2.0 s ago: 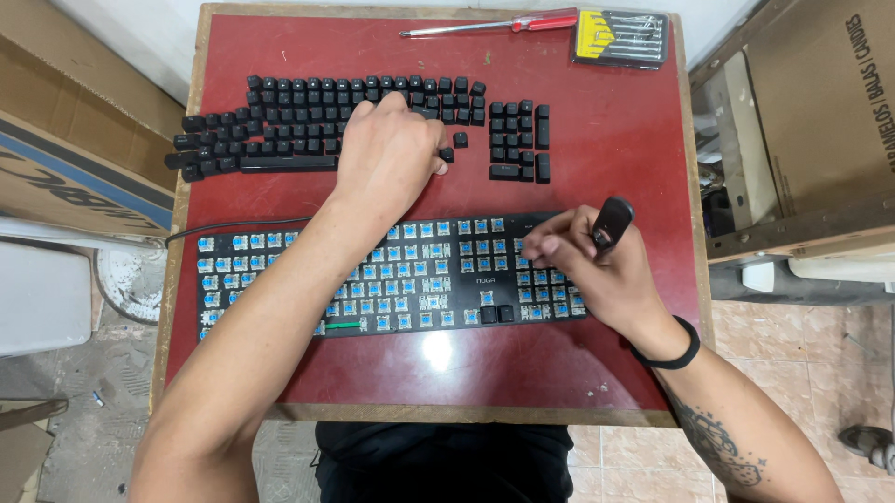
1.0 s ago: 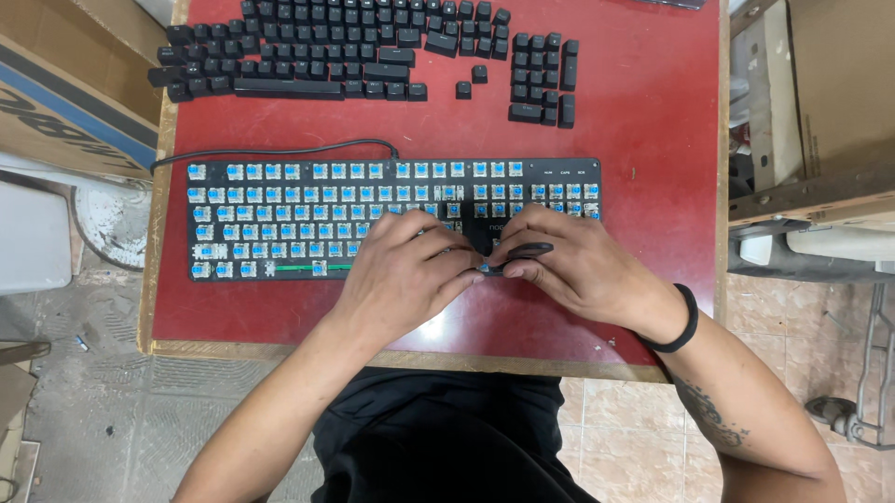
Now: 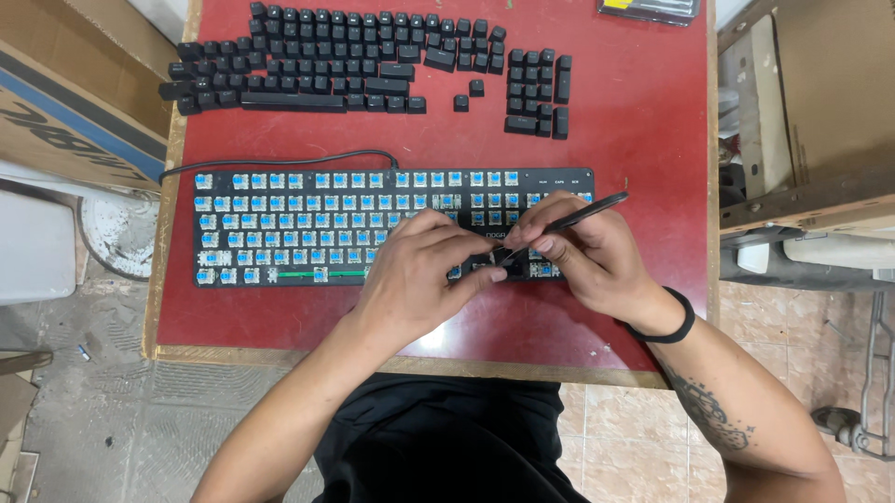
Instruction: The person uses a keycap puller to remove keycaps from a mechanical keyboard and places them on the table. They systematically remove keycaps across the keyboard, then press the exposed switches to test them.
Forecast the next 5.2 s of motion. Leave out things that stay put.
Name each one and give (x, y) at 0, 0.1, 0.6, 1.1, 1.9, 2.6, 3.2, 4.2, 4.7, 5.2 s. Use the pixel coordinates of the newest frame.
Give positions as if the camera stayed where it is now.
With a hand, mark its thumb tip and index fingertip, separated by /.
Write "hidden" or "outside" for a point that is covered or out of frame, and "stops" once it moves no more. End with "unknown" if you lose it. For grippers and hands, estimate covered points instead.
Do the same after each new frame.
black wire keycap puller: (562, 224) (567, 227) (574, 211) (549, 222) (596, 194) (589, 195) (580, 229) (600, 212) (599, 211) (645, 167)
small black keycap: (481, 261) (476, 255) hidden hidden (544, 214) (539, 214) (540, 228) (482, 112) stops
blue keyboard switch: hidden (497, 248) (490, 251) (494, 262) (499, 279) stops
left hand: (502, 272)/(492, 249) (495, 264)/(488, 243) (490, 252)/(484, 241) (509, 242)/(487, 248) (497, 279)/(491, 275) (496, 267)/(483, 275) (529, 229)/(528, 229) (469, 118)/(464, 121) (474, 113)/(474, 109) (470, 112)/(467, 116)
right hand: (533, 237)/(520, 238) (538, 236)/(527, 237) (577, 228)/(544, 225) (505, 265)/(565, 268) (526, 231)/(599, 243) (520, 232)/(595, 243) (521, 248)/(573, 249) (537, 223)/(606, 241) (536, 228)/(616, 234) (633, 172)/(618, 212)

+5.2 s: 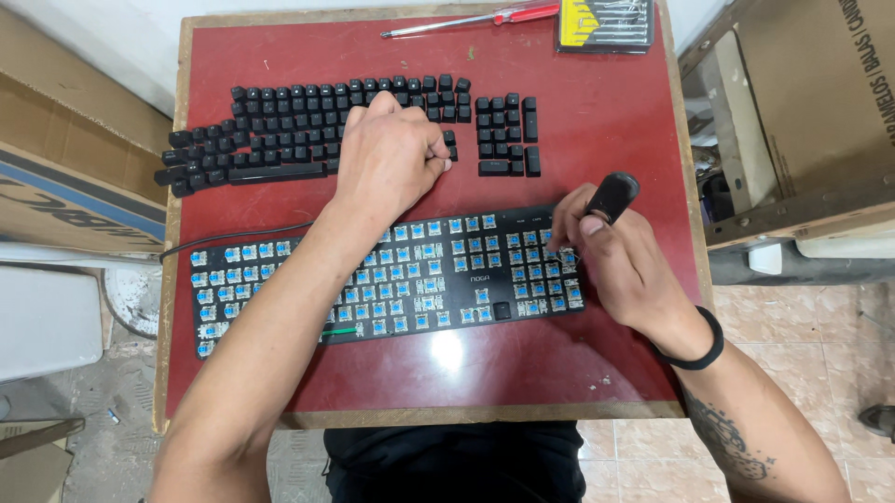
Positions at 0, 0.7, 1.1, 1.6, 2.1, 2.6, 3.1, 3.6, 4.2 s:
black wire keycap puller: (604, 207) (535, 260) (514, 295) (528, 300) (531, 294) (555, 264) (543, 246) (542, 232) (545, 226)
small black keycap: (502, 310) (502, 310) (502, 310) (502, 310) (502, 310) (499, 301) (510, 288) stops
left hand: (444, 158)/(442, 162) (486, 293)/(468, 278) (484, 323)/(475, 317) (482, 316)/(470, 311) (482, 320)/(470, 315) (488, 321)/(478, 296) (514, 307)/(509, 302) (504, 301)/(498, 296) (506, 297)/(510, 283)
right hand: (592, 214)/(586, 251) (521, 284)/(517, 273) (503, 319)/(499, 305) (505, 310)/(497, 313) (511, 302)/(499, 310) (526, 285)/(517, 289) (523, 273)/(513, 271) (522, 263)/(508, 261) (526, 252)/(513, 250)

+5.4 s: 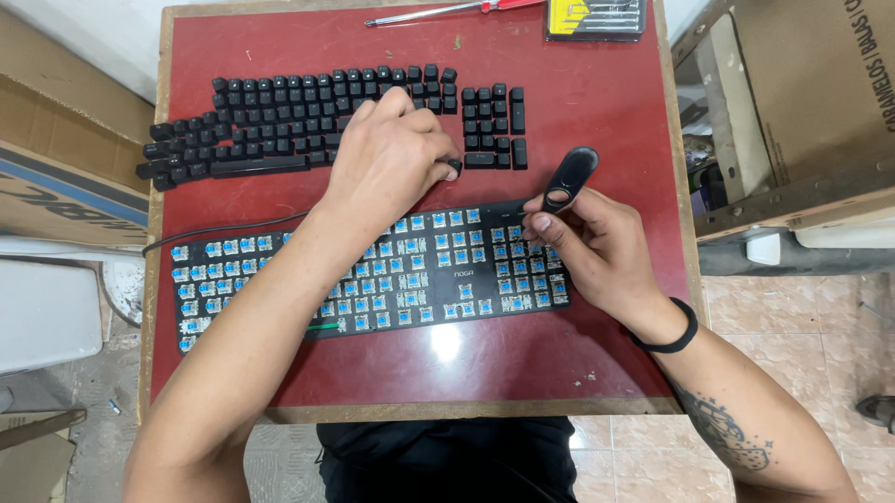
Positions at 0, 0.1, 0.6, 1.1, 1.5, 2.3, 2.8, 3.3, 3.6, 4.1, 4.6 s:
black wire keycap puller: (564, 189) (563, 188) (564, 189) (563, 190) (566, 188) (568, 176) (600, 230) (585, 240) stops
small black keycap: (453, 165) (453, 168) (453, 148) stops
left hand: (456, 169)/(448, 152) (453, 169)/(449, 157) (449, 147)/(441, 144) (447, 142)/(440, 142) (445, 142)/(435, 144) (270, 268)/(256, 259) (267, 311)/(240, 278) (291, 320)/(257, 268) (304, 334)/(265, 257) (318, 325)/(282, 248) (346, 313)/(305, 239)
right hand: (537, 217)/(532, 211) (536, 217)/(532, 211) (536, 218)/(533, 210) (537, 220)/(532, 212) (540, 216)/(534, 207) (562, 206)/(568, 193) (597, 256)/(614, 224) (465, 282)/(465, 236) (416, 293)/(420, 228) (397, 301)/(425, 216) (367, 333)/(392, 231)

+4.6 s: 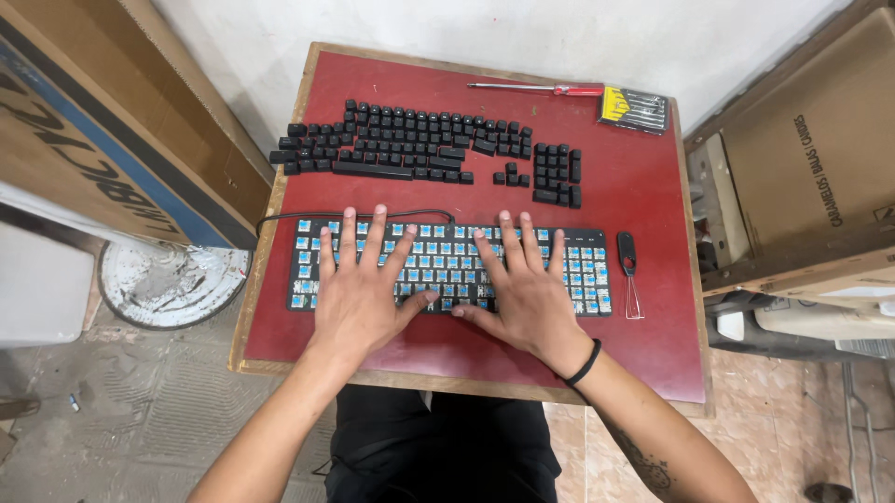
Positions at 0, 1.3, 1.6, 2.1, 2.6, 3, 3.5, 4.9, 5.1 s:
left hand: (437, 293)/(412, 229) (383, 289)/(387, 283) (380, 295)/(383, 279) (383, 291)/(385, 257) (373, 275)/(377, 231) (343, 270)/(334, 238) (342, 273)/(330, 241) (374, 285)/(374, 255) (374, 284)/(374, 254)
right hand: (450, 313)/(479, 236) (451, 302)/(456, 239) (455, 303)/(459, 242) (450, 292)/(444, 255) (395, 285)/(391, 278) (396, 288)/(393, 282) (397, 287)/(399, 283) (401, 290)/(387, 258) (400, 288)/(387, 251)

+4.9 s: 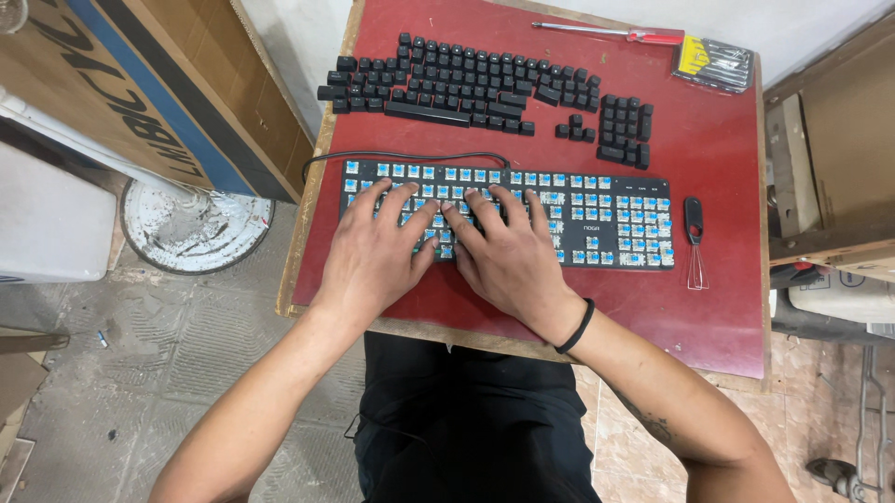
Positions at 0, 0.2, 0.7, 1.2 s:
left hand: (431, 238)/(433, 205) (431, 237)/(433, 205) (441, 270)/(437, 231) (442, 280)/(440, 243)
right hand: (459, 244)/(448, 209) (457, 243)/(448, 202) (466, 283)/(472, 238) (456, 284)/(465, 236)

